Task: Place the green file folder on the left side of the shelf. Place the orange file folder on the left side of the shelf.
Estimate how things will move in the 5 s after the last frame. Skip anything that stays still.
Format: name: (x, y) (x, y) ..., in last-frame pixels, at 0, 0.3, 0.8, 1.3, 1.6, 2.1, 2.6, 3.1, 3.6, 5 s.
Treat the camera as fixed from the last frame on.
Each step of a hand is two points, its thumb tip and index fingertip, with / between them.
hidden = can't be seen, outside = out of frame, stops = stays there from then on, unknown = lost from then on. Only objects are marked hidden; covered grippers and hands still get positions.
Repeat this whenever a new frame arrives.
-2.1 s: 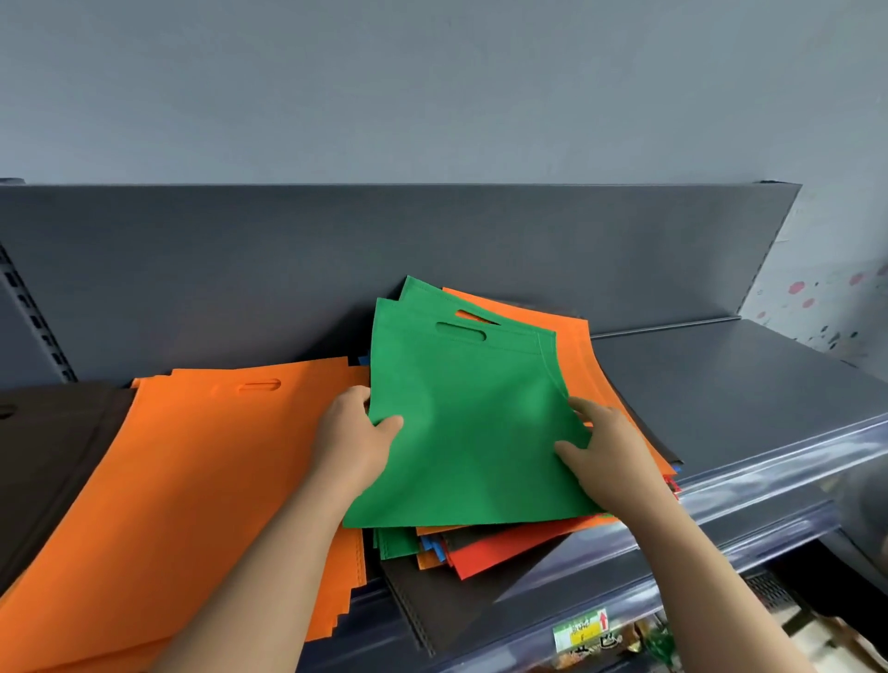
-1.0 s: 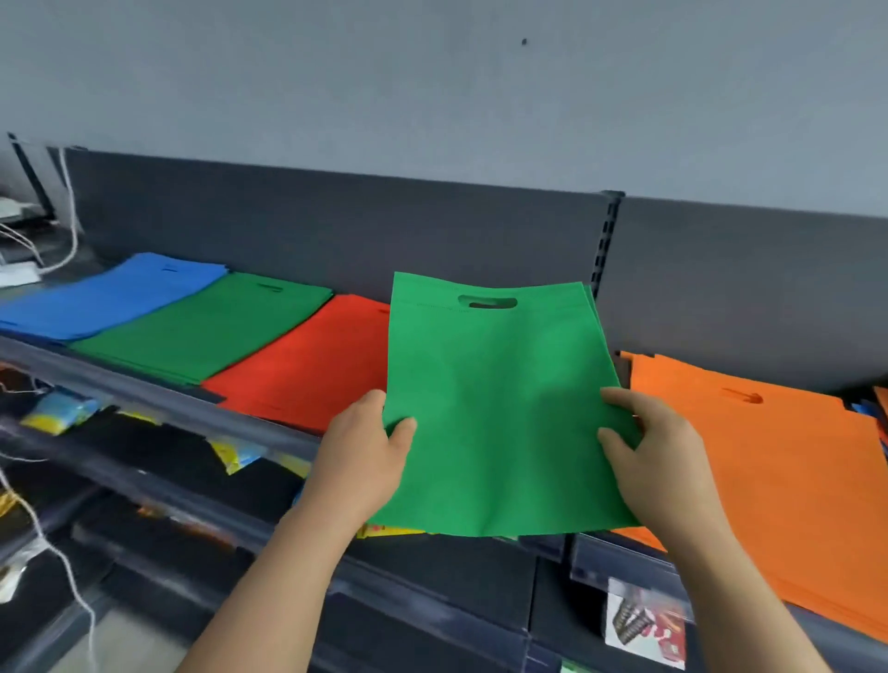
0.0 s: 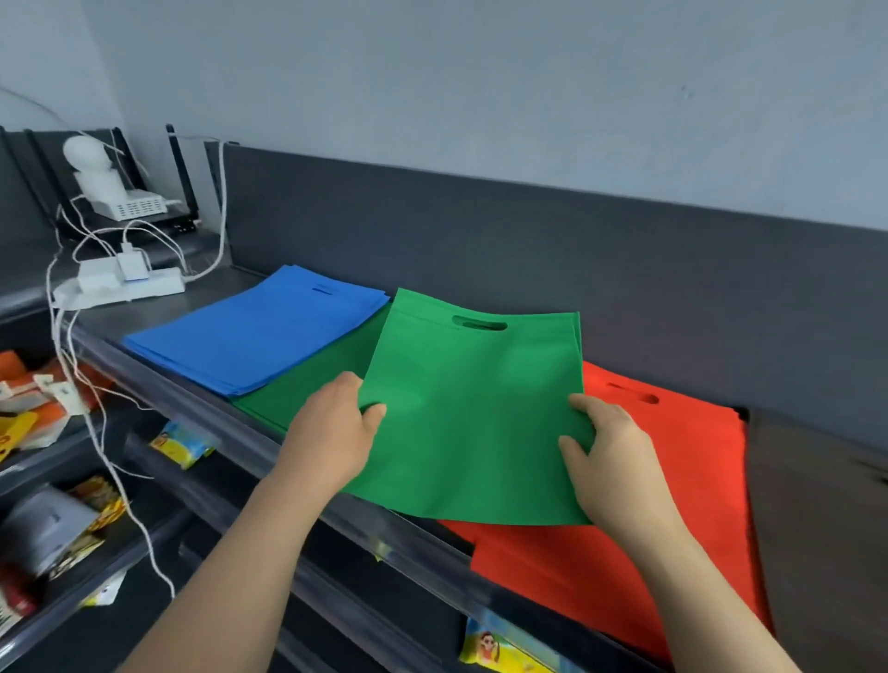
green fabric bags (file folder): (472, 416) (440, 413) (443, 412) (399, 393) (399, 393) hidden hidden hidden hidden hidden
left hand: (383, 394)/(356, 373) (328, 364)/(314, 355) (325, 369)/(325, 343) (438, 501)/(454, 458) (636, 643)/(642, 593) outside outside unknown
right hand: (572, 443)/(572, 396) (476, 429)/(493, 394) (440, 428)/(470, 407) (540, 586)/(583, 551) outside outside unknown

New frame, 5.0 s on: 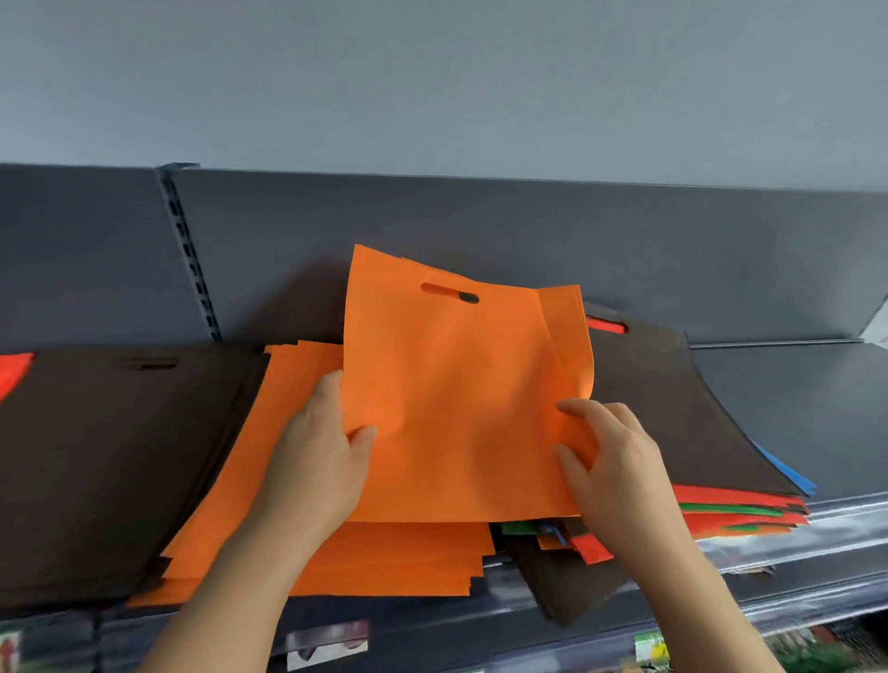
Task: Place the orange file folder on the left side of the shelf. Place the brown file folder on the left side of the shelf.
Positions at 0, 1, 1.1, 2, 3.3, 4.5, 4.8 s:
orange fabric bags (file folder): (465, 400) (321, 453) stops
brown fabric bags (file folder): (673, 409) (673, 409) (673, 409) (597, 403) (501, 389) (300, 384) (184, 419)
left hand: (369, 410)/(353, 359) (300, 445)/(294, 394) (352, 440)/(352, 408) (526, 419)/(504, 392) (447, 417)/(441, 401) (147, 429)/(136, 421) outside
right hand: (562, 446)/(554, 399) (493, 493)/(507, 476) (544, 490)/(559, 468) (682, 460)/(701, 470) (597, 448)/(632, 453) (372, 432)/(372, 386) (207, 465)/(220, 411)

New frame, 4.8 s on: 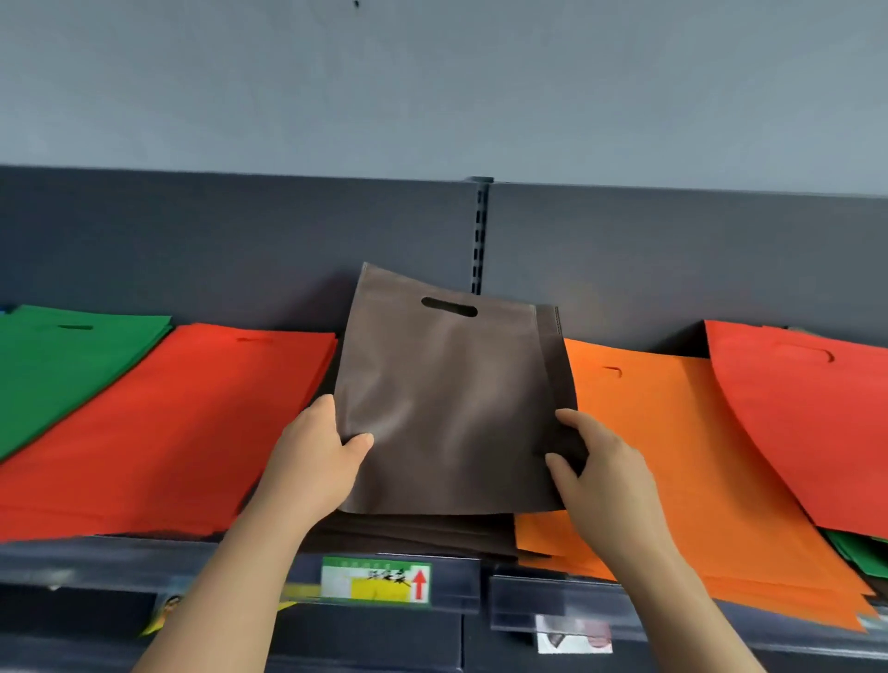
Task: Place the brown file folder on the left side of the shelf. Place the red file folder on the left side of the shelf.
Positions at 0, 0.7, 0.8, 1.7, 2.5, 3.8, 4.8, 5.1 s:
brown fabric bags (file folder): (451, 402) (407, 432) stops
red fabric bags (file folder): (819, 423) (819, 423) (819, 423) (767, 448) (754, 448) (388, 446) (238, 429) (230, 428)
left hand: (366, 426)/(355, 418) (362, 418)/(352, 385) (417, 412)/(411, 375) (804, 446)/(769, 436) (803, 457)/(767, 423) (219, 520)/(178, 442) (73, 437)/(62, 386) (71, 434)/(68, 401)
right hand: (554, 451)/(556, 402) (545, 461)/(571, 431) (589, 464)/(616, 429) outside outside (492, 507)/(493, 441) (259, 439)/(285, 429) (237, 446)/(262, 447)

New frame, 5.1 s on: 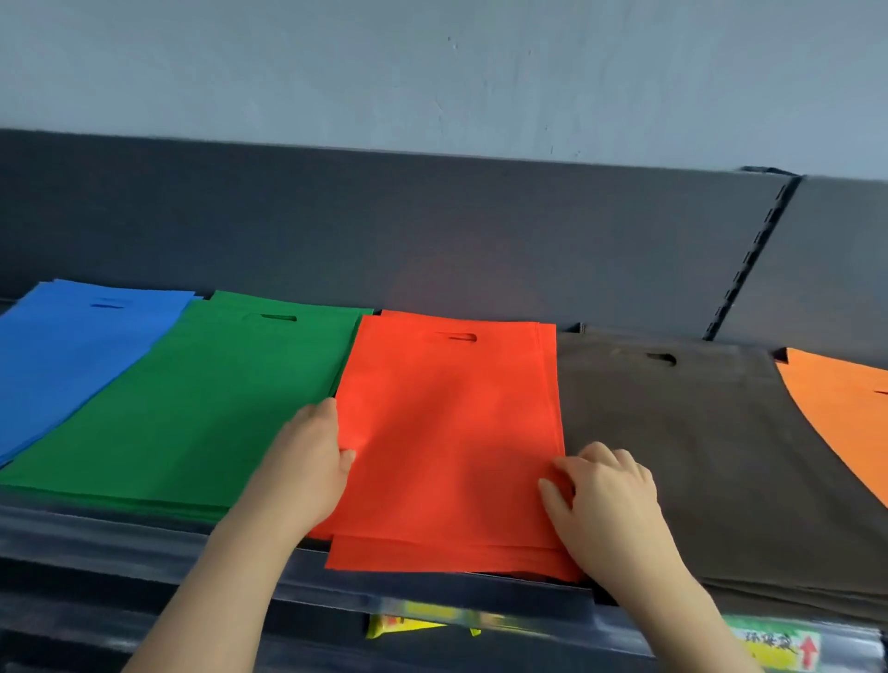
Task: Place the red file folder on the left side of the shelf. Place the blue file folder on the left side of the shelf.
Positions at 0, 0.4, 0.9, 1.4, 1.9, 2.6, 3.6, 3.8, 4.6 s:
red fabric bags (file folder): (447, 433) (451, 435) (528, 372) stops
left hand: (352, 444)/(334, 406) (349, 444)/(349, 417) (494, 446)/(492, 414) outside outside outside outside outside outside
right hand: (541, 471)/(547, 470) (552, 479)/(584, 454) (664, 506)/(683, 466) outside outside outside outside outside outside

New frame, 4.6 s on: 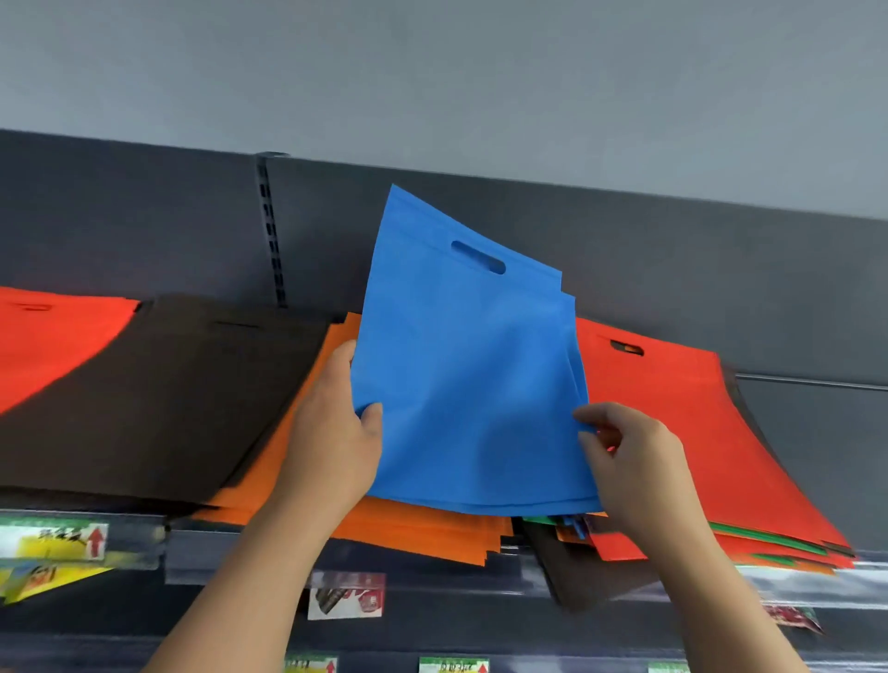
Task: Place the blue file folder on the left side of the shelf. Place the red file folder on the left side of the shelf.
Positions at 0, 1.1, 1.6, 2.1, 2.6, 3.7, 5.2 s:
blue fabric bags (file folder): (472, 375) outside outside outside outside outside outside
left hand: (373, 395)/(369, 331) outside outside outside outside outside (230, 386)/(265, 355)
right hand: (588, 433)/(570, 410) outside outside outside outside outside (317, 452)/(368, 423)

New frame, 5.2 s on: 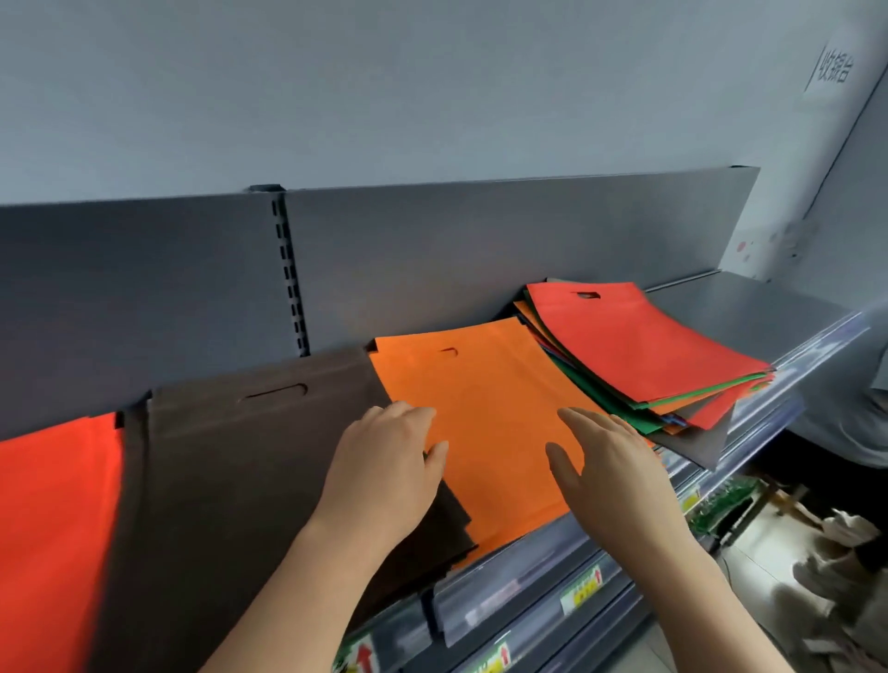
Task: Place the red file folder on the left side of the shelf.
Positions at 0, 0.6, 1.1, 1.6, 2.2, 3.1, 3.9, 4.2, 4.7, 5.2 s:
red fabric bags (file folder): (631, 344) (631, 344) (629, 347) (621, 352) (622, 351) (428, 438) (6, 599) outside outside outside
left hand: (451, 423)/(442, 387) (575, 368)/(555, 366) (603, 355)/(567, 317) (602, 364)/(568, 334) (600, 360)/(572, 322) (358, 509)/(319, 448) outside outside outside (18, 620)/(25, 549)
right hand: (546, 443)/(557, 405) (668, 370)/(669, 361) (690, 370)/(684, 374) (703, 362)/(702, 361) (705, 365)/(698, 333) (546, 435)/(521, 389) (166, 547)/(150, 473) (86, 585)/(105, 527) (15, 631)/(69, 586) (285, 555)/(323, 481)

